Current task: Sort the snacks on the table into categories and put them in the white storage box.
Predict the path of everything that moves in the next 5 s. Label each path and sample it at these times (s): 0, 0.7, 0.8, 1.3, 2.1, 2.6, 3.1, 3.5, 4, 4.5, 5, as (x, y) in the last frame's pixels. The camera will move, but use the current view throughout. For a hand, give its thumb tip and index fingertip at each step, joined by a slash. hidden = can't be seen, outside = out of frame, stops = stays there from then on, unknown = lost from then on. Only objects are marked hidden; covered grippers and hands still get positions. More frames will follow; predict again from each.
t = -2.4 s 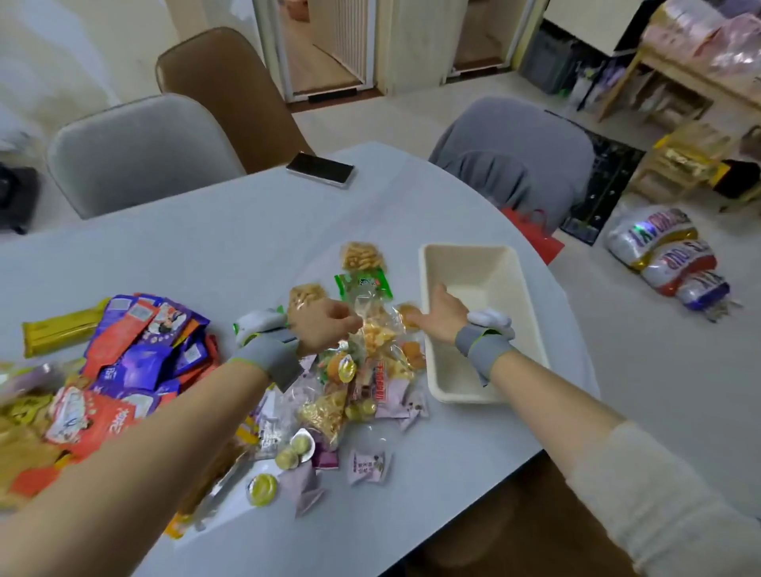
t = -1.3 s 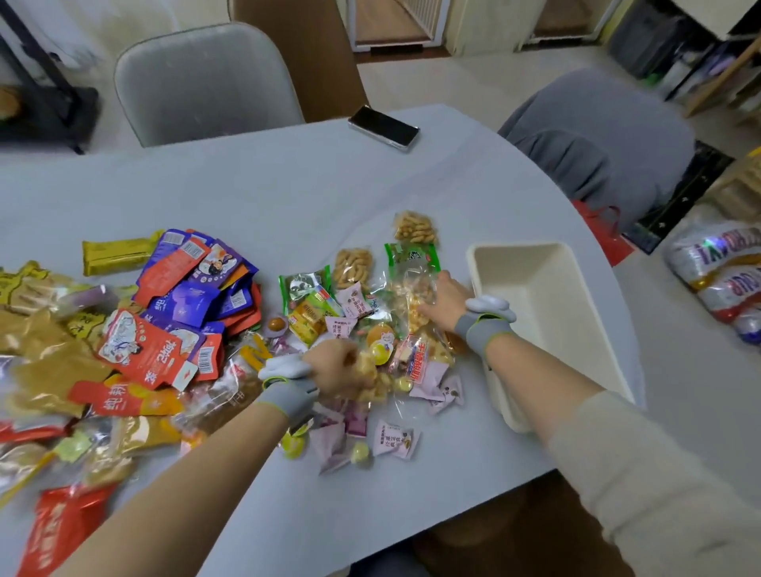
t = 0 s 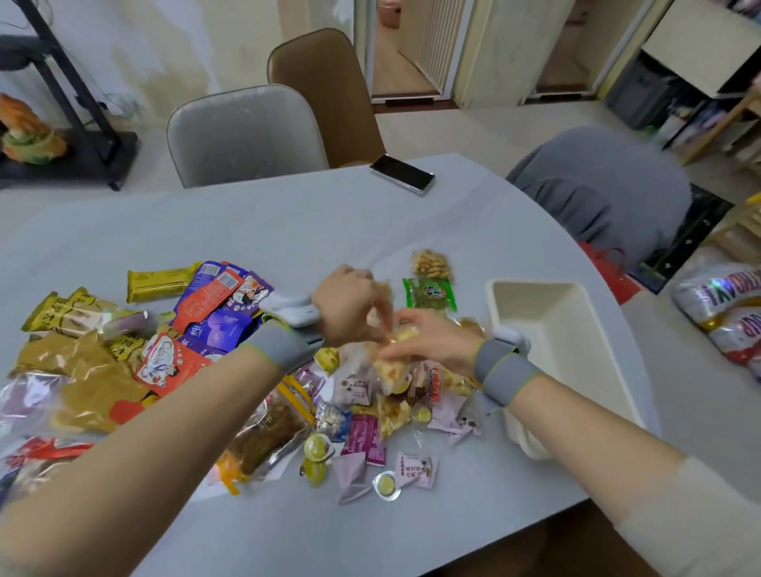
clear bags of pale yellow crackers: (392, 355) (356, 355) (347, 355) (338, 355) (353, 347) (306, 371) (307, 364) (358, 336) (505, 288) (518, 304) (511, 304)
left hand: (394, 337)/(392, 320) (375, 329)/(373, 342) (359, 333)/(369, 342) (363, 340)/(364, 348) (357, 316)/(380, 325) (315, 350)/(328, 354) (323, 349)/(330, 350) (371, 341)/(363, 319) (524, 305)/(512, 287) (535, 297)/(531, 304) (524, 300)/(521, 305)
right hand: (371, 358)/(375, 325) (449, 338)/(441, 336) (440, 358)/(442, 357) (424, 368)/(446, 343) (358, 302)/(332, 326) (394, 434)/(366, 398) (384, 418)/(372, 397) (382, 330)/(383, 326) (534, 296)/(532, 272) (562, 283)/(544, 265) (548, 285)/(522, 292)

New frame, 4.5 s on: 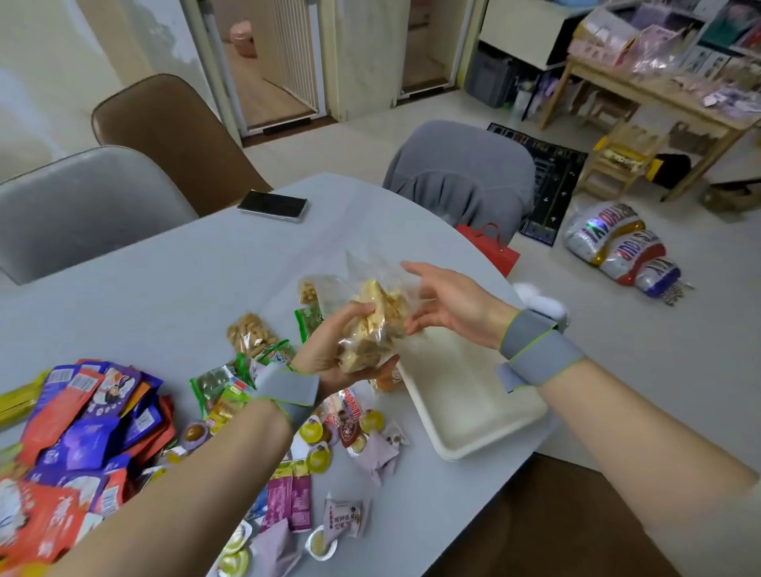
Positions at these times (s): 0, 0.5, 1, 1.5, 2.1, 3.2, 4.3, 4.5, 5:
white plastic storage box: (468, 381) (468, 381) (468, 381) (468, 381) (447, 345) (436, 335) stops
clear bags of pale yellow crackers: (372, 321) (365, 323) (442, 299) (430, 315) (411, 321) hidden hidden hidden hidden
green snack packets: (308, 321) (308, 321) (308, 321) (308, 321) (308, 321) (308, 321) (294, 309) (287, 333) (276, 363)
left hand: (384, 310)/(393, 314) (372, 318)/(378, 320) (459, 313)/(417, 267) (420, 316)/(414, 292) (382, 301)/(379, 271) (249, 345)/(243, 340) (269, 387)/(260, 352) (262, 362)/(255, 351) (210, 413)/(222, 360)
right hand: (410, 286)/(396, 271) (400, 292)/(382, 305) (461, 307)/(449, 308) (440, 320)/(439, 307) (415, 327)/(418, 320) (322, 311)/(317, 310) (291, 323)/(304, 300) (283, 329)/(298, 316) (264, 371)/(287, 360)

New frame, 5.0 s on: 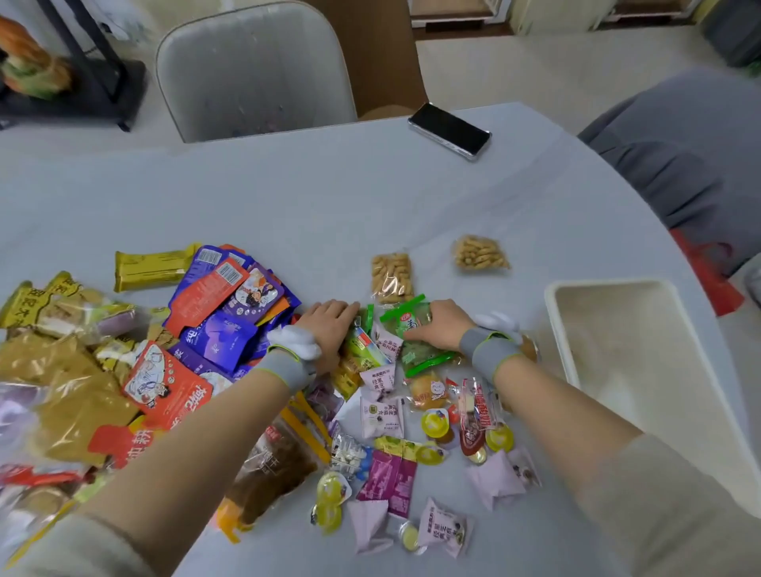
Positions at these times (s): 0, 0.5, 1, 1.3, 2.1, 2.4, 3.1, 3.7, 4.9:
white plastic storage box: (648, 387) (648, 387) (648, 387) (648, 387) (648, 387) (648, 387) (631, 401) (623, 398) (629, 403)
green snack packets: (413, 327) (410, 329) (437, 273) (388, 304) (476, 397) (581, 435) (667, 422) (591, 427) (600, 416)
green snack packet: (340, 315) (351, 310) (321, 313) (355, 301) hidden hidden hidden hidden hidden
left hand: (333, 351)/(356, 299) (339, 317)/(341, 291) (315, 281)/(352, 300) (354, 286)/(396, 294) (499, 423)/(464, 351) (612, 450)/(557, 352) (575, 370)/(554, 328) (577, 392)/(572, 384) (424, 300)/(423, 304)
right hand: (399, 332)/(423, 326) (399, 346)/(423, 314) (419, 268)/(422, 254) (376, 299)/(373, 281) (471, 395)/(461, 358) (568, 420)/(543, 398) (645, 413)/(696, 395) (566, 414)/(587, 404) (528, 300)/(523, 288)

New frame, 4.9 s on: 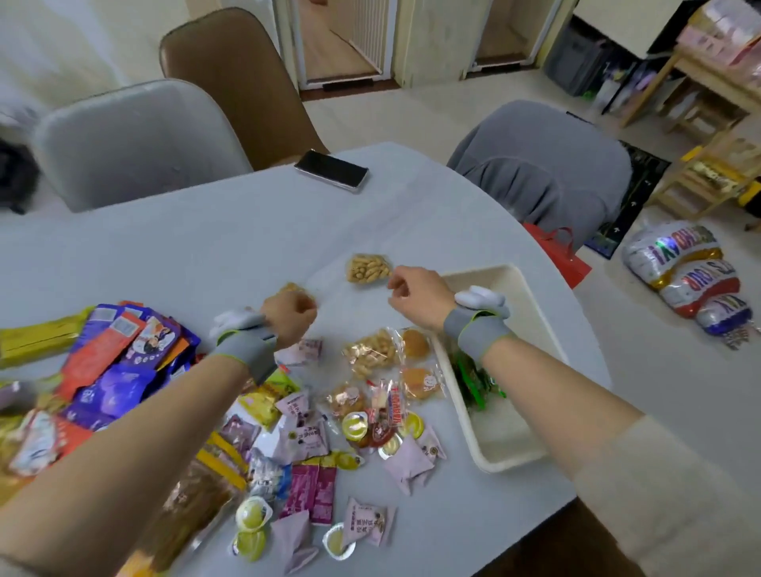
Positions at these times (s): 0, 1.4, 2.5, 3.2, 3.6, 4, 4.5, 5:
clear bag of finger biscuits: (369, 269) (359, 281) (344, 372) (559, 352) (578, 354) (580, 352) (549, 342) (549, 341)
clear bag of finger biscuits: (294, 294) (275, 318) (321, 359) (547, 375) (559, 371) (562, 366) (533, 348) (521, 360)
clear bag of finger biscuits: (371, 352) (367, 289) (343, 384) (557, 366) (571, 364) (572, 361) (541, 347) (528, 358)
left hand: (315, 313)/(318, 317) (281, 297)/(283, 315) (338, 337)/(307, 332) (609, 391)/(605, 352) (602, 399)/(603, 378) (630, 352)/(596, 275) (518, 390)/(516, 314) (535, 382)/(502, 305)
right hand: (398, 295)/(396, 286) (341, 296)/(363, 256) (320, 308)/(316, 325) (576, 381)/(557, 301) (593, 381)/(560, 329) (582, 380)/(587, 322) (521, 366)/(575, 318) (555, 350)/(564, 323)

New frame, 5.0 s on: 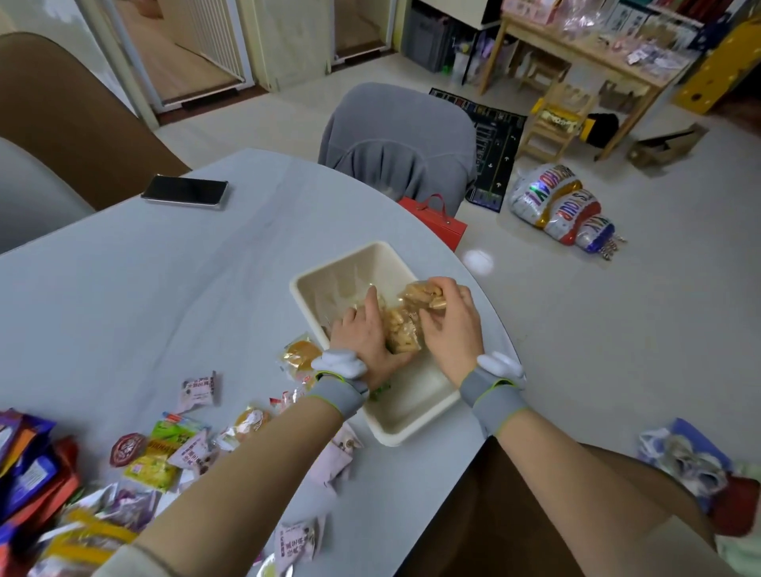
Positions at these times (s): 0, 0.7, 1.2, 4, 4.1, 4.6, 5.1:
clear bag of finger biscuits: (419, 303) (456, 282) (416, 262) (358, 286) stops
clear bag of finger biscuits: (401, 328) (404, 324) (380, 317) stops
clear bag of finger biscuits: (405, 325) (411, 329) (375, 303) stops
left hand: (416, 344)/(371, 283) (414, 352)/(404, 306) (358, 324)/(388, 301) (420, 386)/(429, 375) (371, 366)/(372, 364) (184, 425)/(193, 403) (262, 423)/(255, 396)
right hand: (423, 310)/(424, 283) (452, 285)/(463, 277) (419, 263)/(425, 256) (423, 358)/(443, 369) (412, 320)/(425, 333) (274, 371)/(266, 359) (279, 366)/(280, 359)

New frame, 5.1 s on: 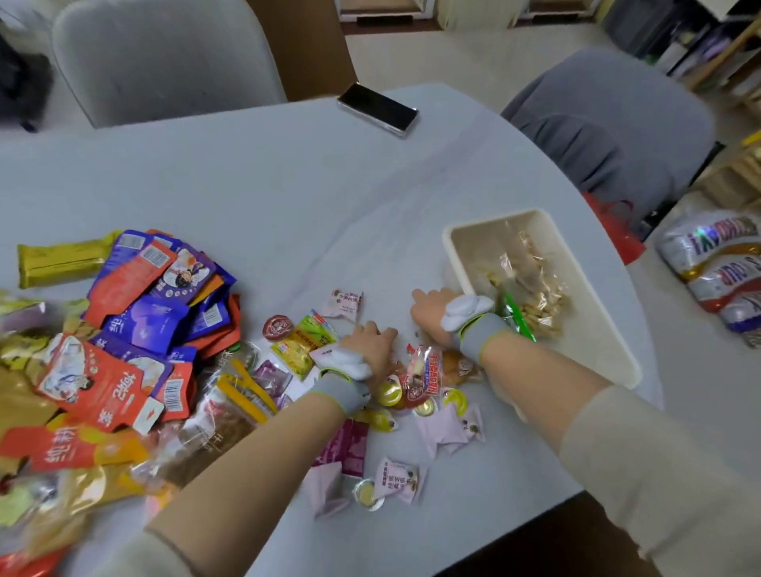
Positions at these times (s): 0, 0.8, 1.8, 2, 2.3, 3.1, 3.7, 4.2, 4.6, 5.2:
wrapped small round cakes: (459, 368) (433, 377) (345, 361) (284, 342) (251, 358) (228, 407) (248, 420) (134, 418) (148, 433) (219, 449)
magenta and yellow sachets: (346, 445) (346, 445) (346, 445) (346, 445) (346, 445) (347, 392) (282, 377) (180, 387) (192, 402) (261, 422)
small blue and white candy packet: (302, 429) (302, 429) (302, 429) (302, 429) (302, 429) (302, 429) (302, 429) (302, 429) (296, 418) (304, 409)
left hand: (393, 360)/(390, 332) (349, 346)/(343, 346) (331, 320)/(359, 340) (265, 305)/(304, 319) (247, 316)/(276, 336) (235, 365)/(248, 386) (249, 380)/(289, 370) (126, 368)/(167, 369) (148, 386)/(171, 392) (215, 409)/(242, 399)
right hand: (424, 315)/(421, 307) (438, 392)/(423, 369) (336, 341)/(348, 311) (367, 384)/(345, 370) (363, 446)/(328, 407) (346, 389)/(343, 375) (291, 371)/(301, 393) (314, 439)/(296, 396) (318, 415)/(304, 411) (293, 392)/(303, 389)

